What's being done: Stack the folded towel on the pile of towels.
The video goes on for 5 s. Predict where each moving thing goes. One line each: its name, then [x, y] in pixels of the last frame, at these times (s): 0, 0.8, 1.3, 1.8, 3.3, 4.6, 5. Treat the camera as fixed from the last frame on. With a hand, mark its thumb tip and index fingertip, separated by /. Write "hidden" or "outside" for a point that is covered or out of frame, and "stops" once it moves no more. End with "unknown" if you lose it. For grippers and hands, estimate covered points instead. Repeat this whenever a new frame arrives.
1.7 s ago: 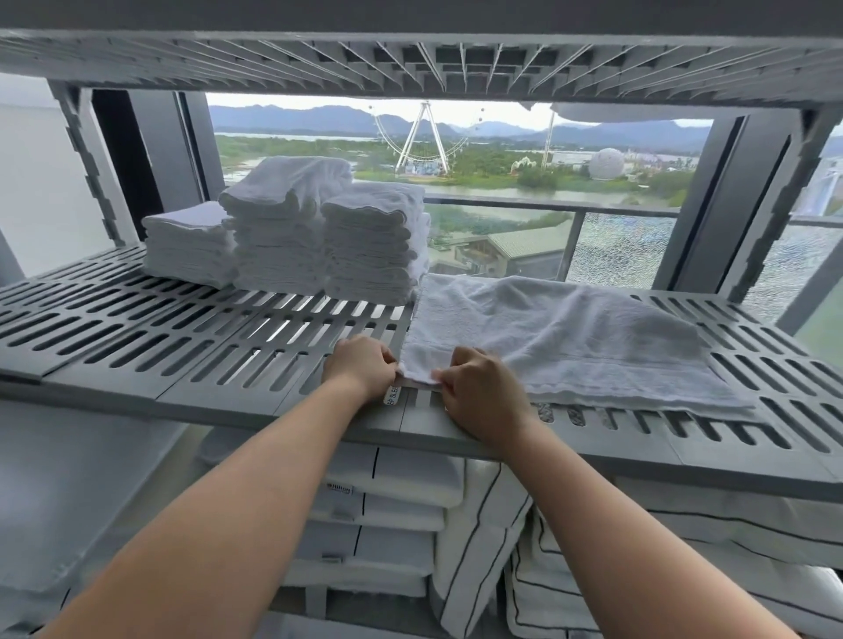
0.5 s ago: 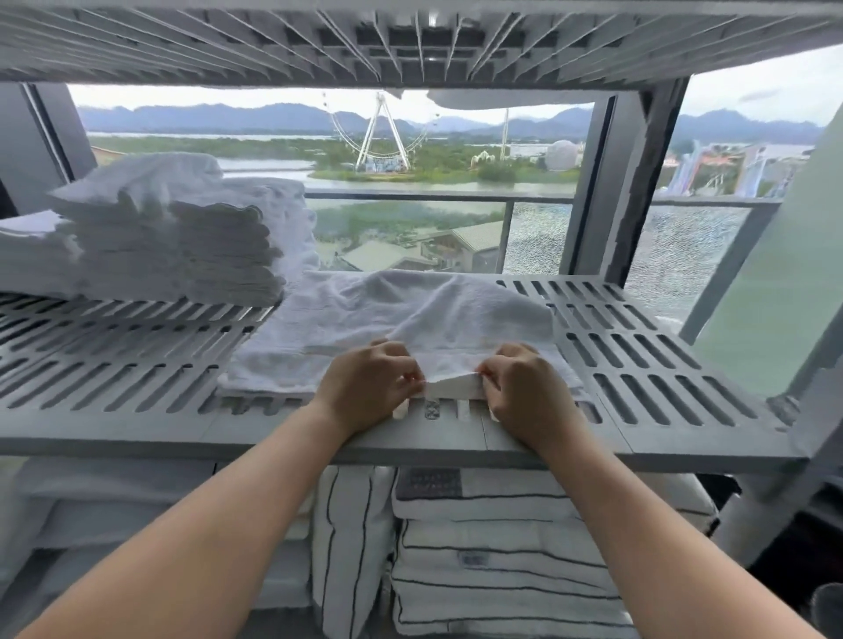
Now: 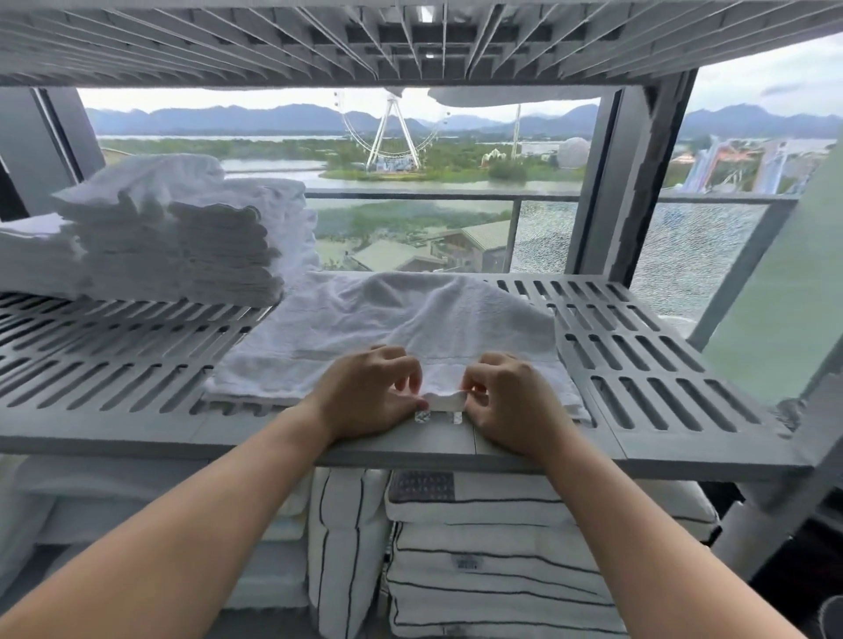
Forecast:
white hand towel: [406, 335] [398, 333] [403, 340] [419, 344] [418, 378] [431, 364] [424, 348]
left hand: [428, 405]/[413, 390] [450, 366]/[437, 367] [483, 398]/[486, 365] [423, 282]/[425, 286] [396, 315]/[393, 301] [438, 293]/[435, 296] [414, 261]/[407, 278]
right hand: [472, 395]/[468, 396] [497, 360]/[494, 390] [509, 373]/[511, 368] [503, 278]/[495, 277] [486, 307]/[483, 312] [521, 298]/[523, 296] [462, 289]/[475, 290]

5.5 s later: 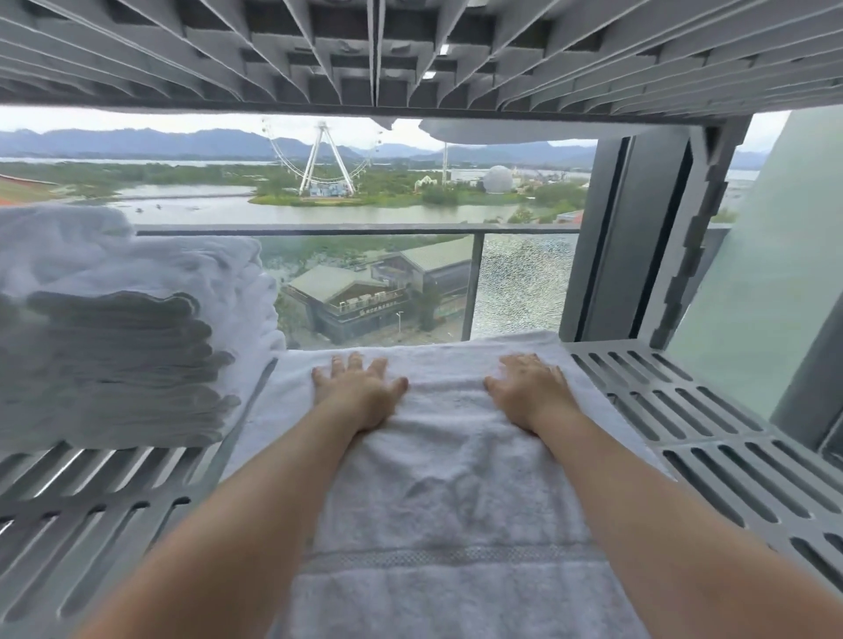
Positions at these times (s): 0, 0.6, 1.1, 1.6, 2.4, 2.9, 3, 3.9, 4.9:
white hand towel: [441, 461] [453, 500] [475, 564] [438, 530] [448, 518] [453, 529] [454, 529] [457, 526] outside
left hand: [403, 376]/[380, 355] [434, 470]/[407, 428] [427, 532]/[403, 511] [337, 393]/[338, 381] [335, 394]/[334, 389] [324, 461]/[347, 447] [316, 465]/[341, 451] [345, 448]/[341, 444] outside
right hand: [487, 375]/[504, 356] [485, 462]/[496, 418] [531, 516]/[539, 531] [506, 382]/[481, 371] [544, 385]/[530, 383] [570, 445]/[548, 441] [573, 446]/[551, 444] [532, 449]/[541, 464] outside

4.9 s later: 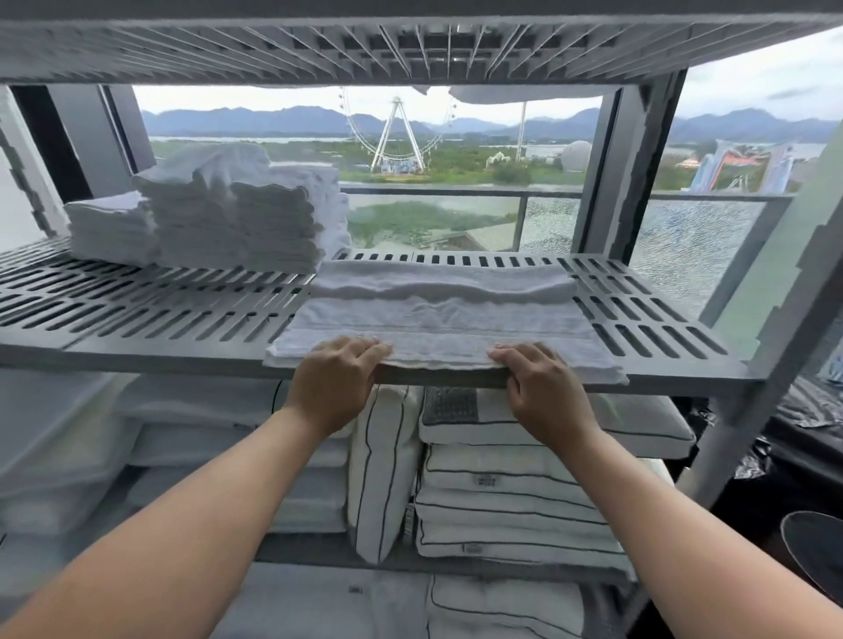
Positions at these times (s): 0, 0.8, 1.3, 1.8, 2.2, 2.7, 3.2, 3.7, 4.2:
white hand towel: [441, 316] [443, 281] [446, 293] [452, 300] [439, 287] [450, 284] [424, 280] [369, 280] [378, 270]
left hand: [369, 365]/[380, 347] [360, 248]/[367, 245] [383, 260]/[391, 264] [456, 257]/[460, 263] [515, 285]/[518, 270] [489, 265]/[482, 265] [420, 262]/[415, 266] [326, 234]/[344, 257] [309, 207]/[327, 228]
right hand: [516, 377]/[497, 354] [537, 259]/[528, 264] [525, 261]/[520, 265] [529, 266]/[552, 273] [535, 265]/[550, 283] [532, 249]/[539, 261] [445, 209]/[448, 210] [348, 248]/[352, 249] [329, 265]/[329, 263]

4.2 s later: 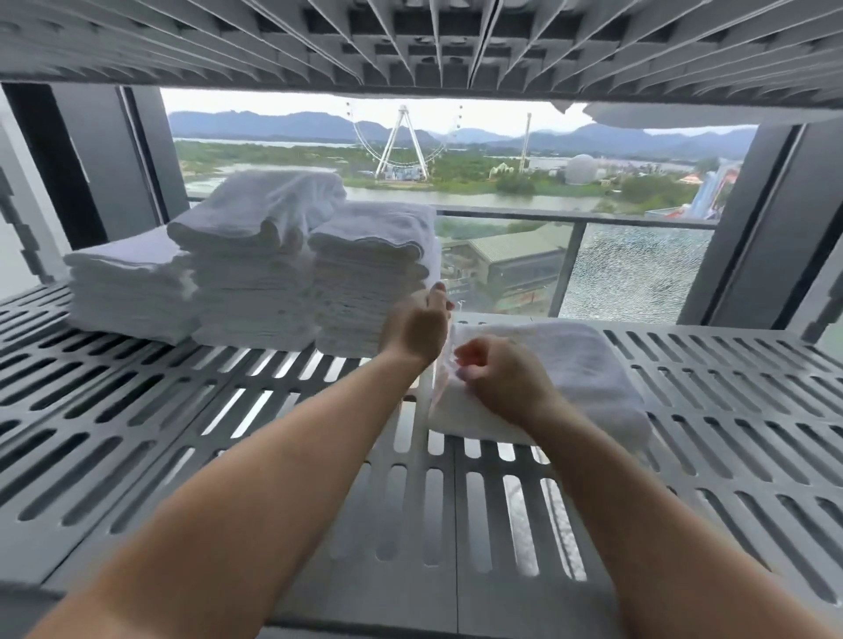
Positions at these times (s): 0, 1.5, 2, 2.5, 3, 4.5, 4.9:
white hand towel: [547, 382] [493, 429] [345, 321] [127, 200] [99, 158] [183, 226] [185, 228]
left hand: [437, 279]/[457, 308] [457, 448]/[453, 390] [211, 333]/[227, 250] outside outside [76, 236]/[126, 259] [71, 225]/[128, 247]
right hand: [466, 369]/[459, 361] [550, 452]/[562, 408] [319, 354]/[362, 291] [79, 200]/[82, 125] [70, 151]/[64, 86] [77, 297]/[110, 234] [96, 300]/[124, 244]

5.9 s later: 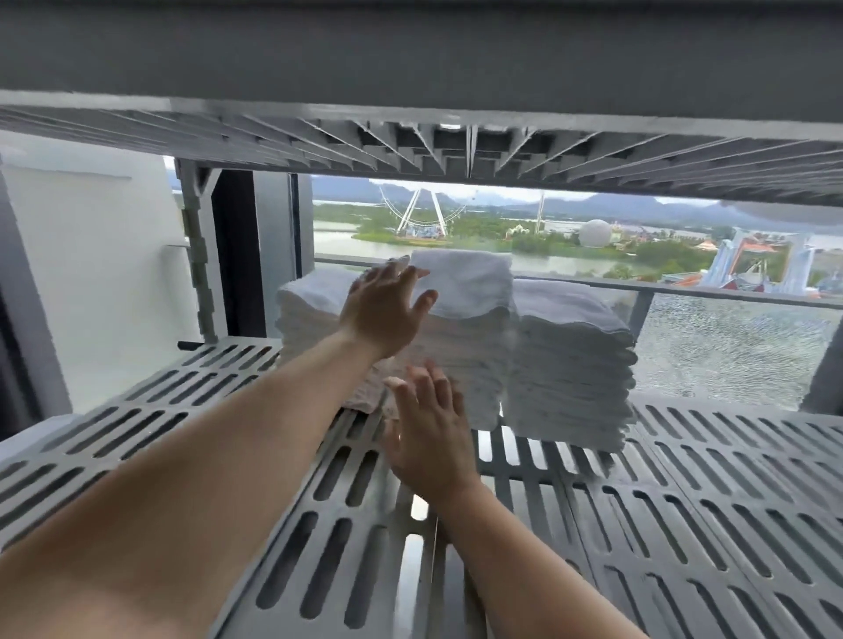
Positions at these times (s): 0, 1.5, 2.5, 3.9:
left hand: [431, 291]/[423, 270] [492, 279]/[474, 278] [595, 302]/[584, 295] [601, 322]/[581, 318]
right hand: [396, 422]/[395, 385] [421, 366]/[457, 321] [662, 383]/[653, 386] [612, 337]/[581, 342]

